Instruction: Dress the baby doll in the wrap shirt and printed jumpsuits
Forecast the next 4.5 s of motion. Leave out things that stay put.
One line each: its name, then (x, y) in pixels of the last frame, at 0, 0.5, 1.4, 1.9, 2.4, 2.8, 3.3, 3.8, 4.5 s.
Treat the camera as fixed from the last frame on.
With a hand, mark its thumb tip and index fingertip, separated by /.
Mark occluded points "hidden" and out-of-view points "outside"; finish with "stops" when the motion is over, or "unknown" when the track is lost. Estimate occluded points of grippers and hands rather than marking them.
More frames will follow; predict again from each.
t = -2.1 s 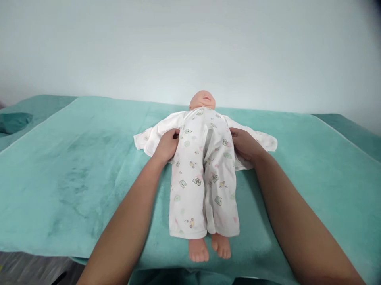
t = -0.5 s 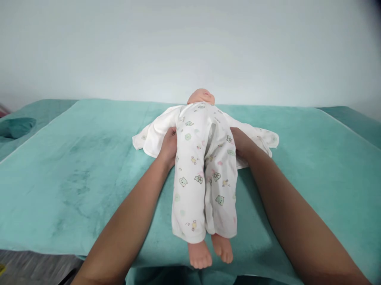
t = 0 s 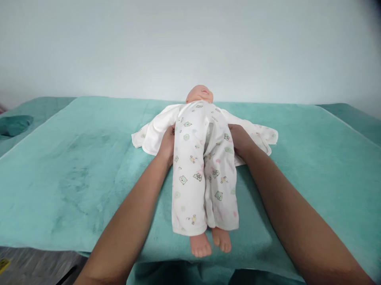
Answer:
white printed baby pants: (204, 162) (205, 189) (209, 256) (210, 195) (215, 230) (212, 225) (208, 197) stops
left hand: (184, 130)/(186, 128) (179, 224)/(180, 200) outside (225, 248)/(230, 234) (225, 265)/(234, 271) (186, 282)/outside (179, 162)/(181, 153) (175, 165)/(178, 163) (176, 173)/(180, 164)
right hand: (217, 132)/(216, 135) (221, 244)/(210, 236) outside (236, 235)/(228, 226) outside outside/(237, 280) (231, 165)/(227, 161) (238, 179)/(233, 181) (236, 179)/(228, 179)

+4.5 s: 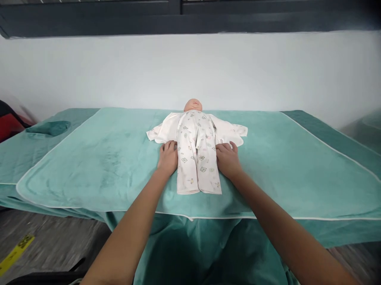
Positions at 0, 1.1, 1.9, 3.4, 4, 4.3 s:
white printed baby shirt: (196, 127) (193, 131) (192, 135) (195, 136) stops
right hand: (217, 155)/(213, 157) (229, 129)/(233, 131) (191, 113)/(197, 116) (192, 111)/(191, 111) (193, 113)/(192, 108) (193, 109)/(195, 109)

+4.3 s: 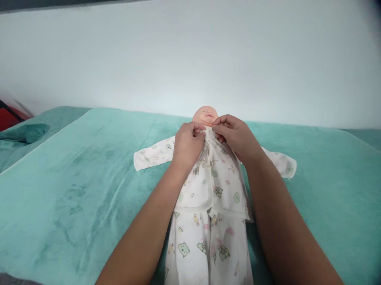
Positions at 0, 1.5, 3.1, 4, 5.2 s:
left hand: (203, 135)/(205, 131) (208, 135)/(212, 127) (207, 133)/(212, 135) (194, 135)/(206, 133) (206, 144)/(206, 148)
right hand: (213, 130)/(215, 129) (218, 143)/(210, 137) (214, 138)/(207, 138) (211, 138)/(203, 134) (214, 152)/(214, 152)

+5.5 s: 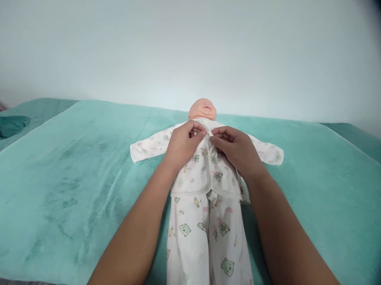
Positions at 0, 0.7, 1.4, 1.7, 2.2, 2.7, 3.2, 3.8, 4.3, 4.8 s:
left hand: (205, 133)/(206, 134) (203, 133)/(204, 132) (209, 139)/(208, 130) (204, 141)/(206, 129) (206, 147)/(207, 149) (207, 157)/(203, 157) (213, 157)/(211, 158) (213, 155)/(209, 154) (215, 154)/(207, 153) (218, 156)/(207, 152)
right hand: (211, 140)/(210, 137) (210, 140)/(209, 134) (208, 143)/(209, 136) (210, 140)/(210, 135) (205, 151)/(219, 160) (211, 153)/(222, 162) (212, 150)/(221, 160) (212, 150)/(220, 161) (213, 155)/(213, 156) (210, 160)/(215, 154)

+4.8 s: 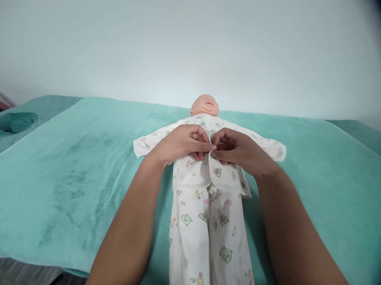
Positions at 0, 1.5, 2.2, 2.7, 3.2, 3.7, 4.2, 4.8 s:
left hand: (219, 149)/(208, 146) (205, 152)/(205, 143) (202, 154)/(204, 144) (205, 150)/(201, 143) (212, 141)/(208, 149) (178, 177)/(180, 179) (140, 154)/(141, 142) (127, 150)/(131, 135)
right hand: (211, 154)/(216, 148) (213, 155)/(217, 148) (211, 158)/(217, 155) (210, 156)/(219, 155) (212, 147)/(218, 157) (230, 203)/(236, 208) (269, 159)/(283, 153) (286, 150)/(292, 142)

